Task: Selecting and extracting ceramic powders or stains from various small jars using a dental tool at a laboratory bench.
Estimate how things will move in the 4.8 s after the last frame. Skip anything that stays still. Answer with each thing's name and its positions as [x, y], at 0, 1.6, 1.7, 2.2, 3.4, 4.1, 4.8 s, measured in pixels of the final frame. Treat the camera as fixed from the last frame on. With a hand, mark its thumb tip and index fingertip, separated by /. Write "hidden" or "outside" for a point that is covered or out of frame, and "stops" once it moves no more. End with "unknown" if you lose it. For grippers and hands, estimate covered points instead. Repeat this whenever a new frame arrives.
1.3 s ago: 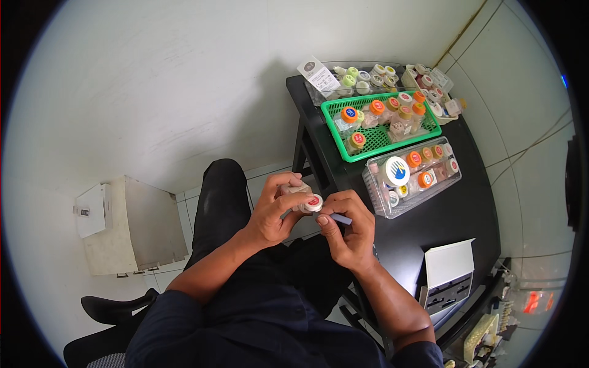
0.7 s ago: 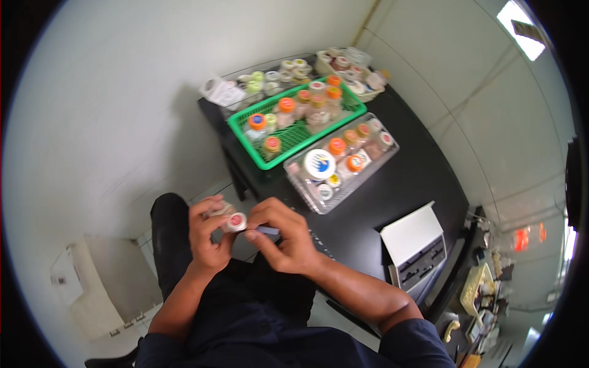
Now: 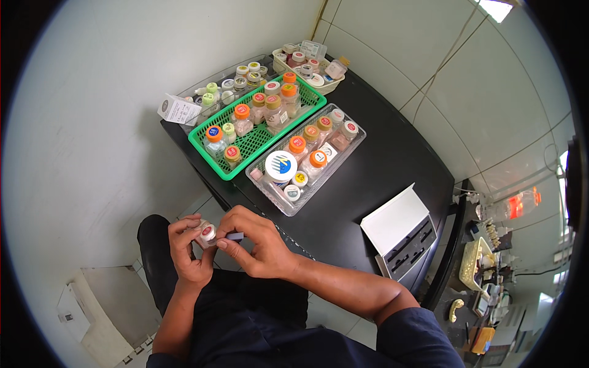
small powder jar with white flip cap: [205, 234] [218, 236] [217, 236] [221, 242] [224, 234] [218, 236] [218, 239]
thin lavender-handled dental tool: [231, 237] [242, 237] [235, 238] [238, 249] [242, 242] [237, 248] [239, 253]
left hand: [218, 241]/[198, 229] [232, 247]/[221, 219] [231, 247]/[221, 220] [239, 250]/[221, 226] [229, 246]/[223, 219] [237, 244]/[212, 222] [242, 251]/[218, 224]
right hand: [220, 245]/[221, 237] [228, 236]/[224, 232] [226, 238]/[223, 233] [226, 251]/[223, 249] [232, 247]/[224, 242] [226, 251]/[221, 246] [228, 256]/[218, 250]

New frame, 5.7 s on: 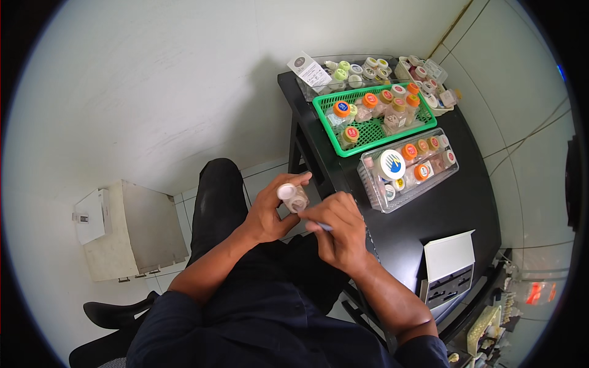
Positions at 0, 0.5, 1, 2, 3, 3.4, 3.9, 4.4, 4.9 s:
left hand: [301, 214]/[308, 183] [308, 214]/[296, 187] [302, 210]/[306, 183] [309, 213]/[296, 186] [301, 214]/[304, 185] [314, 221]/[295, 191] [311, 217]/[304, 193] [306, 210]/[304, 178] [303, 211]/[312, 182]
right hand: [308, 224]/[305, 217] [309, 218]/[308, 208] [315, 219]/[314, 209] [308, 221]/[305, 212] [314, 223]/[308, 215] [309, 228]/[304, 216] [316, 219]/[314, 209] [317, 219]/[314, 213] [315, 217]/[309, 210]

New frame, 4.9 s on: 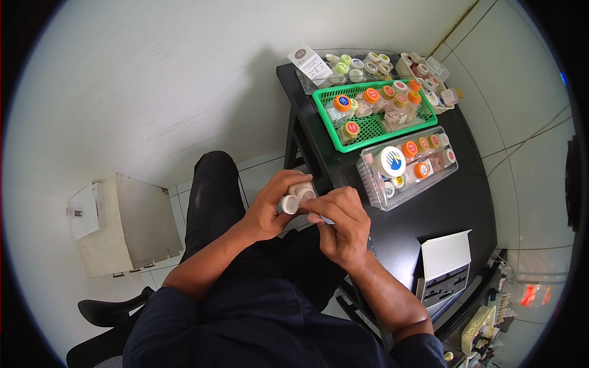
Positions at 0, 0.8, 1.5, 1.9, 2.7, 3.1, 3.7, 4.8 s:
small powder jar with white flip cap: [301, 193] [297, 196] [295, 205] [297, 202] [300, 188] [300, 198] stops
thin lavender-handled dental tool: [323, 218] [326, 207] [331, 208] [332, 215] [329, 204] [330, 208] [333, 210] [336, 204]
left hand: [300, 206]/[310, 177] [306, 211]/[298, 184] [304, 216]/[291, 188] [305, 213]/[297, 189] [302, 206]/[306, 175] [308, 212]/[301, 182] [305, 220]/[304, 187] [306, 219]/[313, 191]

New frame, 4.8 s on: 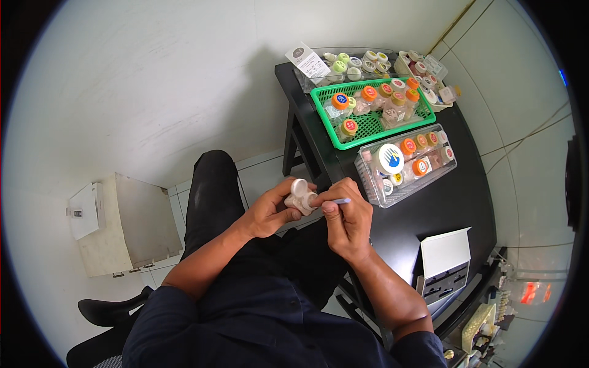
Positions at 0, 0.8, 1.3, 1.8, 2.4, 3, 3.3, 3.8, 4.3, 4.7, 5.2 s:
small powder jar with white flip cap: [301, 200] [295, 193] [300, 194] [293, 196] [295, 194] [291, 193] [292, 194] [290, 190] [286, 183] [275, 178] [273, 119]
thin lavender-handled dental tool: [334, 201] [331, 200] [333, 205] [328, 212] [326, 206] [327, 199] [326, 197] [326, 198] [326, 197] [325, 194] [314, 197]
left hand: [305, 217]/[311, 188] [309, 214]/[303, 182] [306, 213]/[307, 175] [306, 211]/[296, 179] [307, 212]/[300, 185] [297, 207]/[296, 183] [297, 207]/[296, 184] [299, 205]/[298, 181] [298, 212]/[293, 173] [282, 178]/[284, 172] [291, 140]/[282, 109]
right hand: [316, 204]/[314, 201] [318, 197]/[317, 195] [319, 201]/[316, 200] [313, 203]/[308, 199] [314, 204]/[310, 198] [321, 198]/[319, 195] [321, 195]/[318, 190] [320, 196]/[317, 189] [323, 198]/[321, 198] [321, 199]/[319, 197] [304, 199]/[307, 199]

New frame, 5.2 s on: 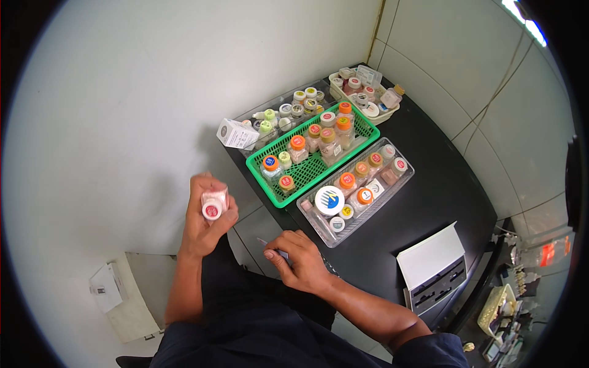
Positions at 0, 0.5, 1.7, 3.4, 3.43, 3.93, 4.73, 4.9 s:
small powder jar with white flip cap: [214, 203] [299, 162] [308, 164] stops
thin lavender-handled dental tool: [276, 249] [274, 251] [273, 251] [287, 236] [286, 237] [282, 255] [274, 259] [274, 257]
small clear jar with mustard-yellow flip cap: [329, 146] [329, 146] [320, 134] [246, 243] [244, 242] [245, 239] stops
left hand: [235, 213]/[221, 189] [296, 180]/[309, 153] [312, 138]/[309, 121] [273, 256]/[246, 217] [270, 252]/[244, 216] [263, 244]/[243, 221] [255, 236]/[245, 222] [254, 236]/[243, 222]
right hand: [267, 253]/[270, 253] [261, 252]/[263, 250] [259, 253]/[263, 250] [292, 237]/[284, 232] [293, 240]/[284, 232] [294, 262]/[282, 245] [273, 269]/[262, 259] [273, 267]/[263, 257]

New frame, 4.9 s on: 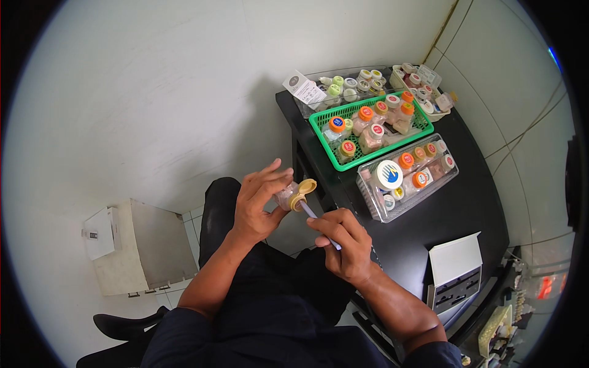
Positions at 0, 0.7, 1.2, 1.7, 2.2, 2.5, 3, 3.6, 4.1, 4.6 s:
thin lavender-handled dental tool: [319, 224] [334, 224] [330, 226] [330, 228] [335, 225] [334, 223] [334, 224] [329, 228] [333, 225] [333, 223]
small clear jar with mustard-yellow flip cap: [291, 198] [303, 204] [304, 211] [301, 209] [300, 208] [300, 210] [299, 211] [296, 211] [299, 211] [304, 207]
left hand: [292, 201]/[290, 181] [299, 211]/[306, 185] [305, 222]/[307, 191] [300, 214]/[302, 194] [305, 221]/[308, 191] [305, 223]/[302, 192] [307, 223]/[303, 194] [309, 222]/[297, 196] [304, 215]/[306, 194] [306, 222]/[310, 189]
right hand: [313, 236]/[311, 220] [322, 224]/[321, 212] [322, 228]/[318, 217] [321, 225]/[317, 215] [325, 223]/[319, 214] [323, 222]/[320, 213] [323, 221]/[318, 214] [318, 227]/[315, 218] [321, 227]/[316, 219] [321, 222]/[318, 217]

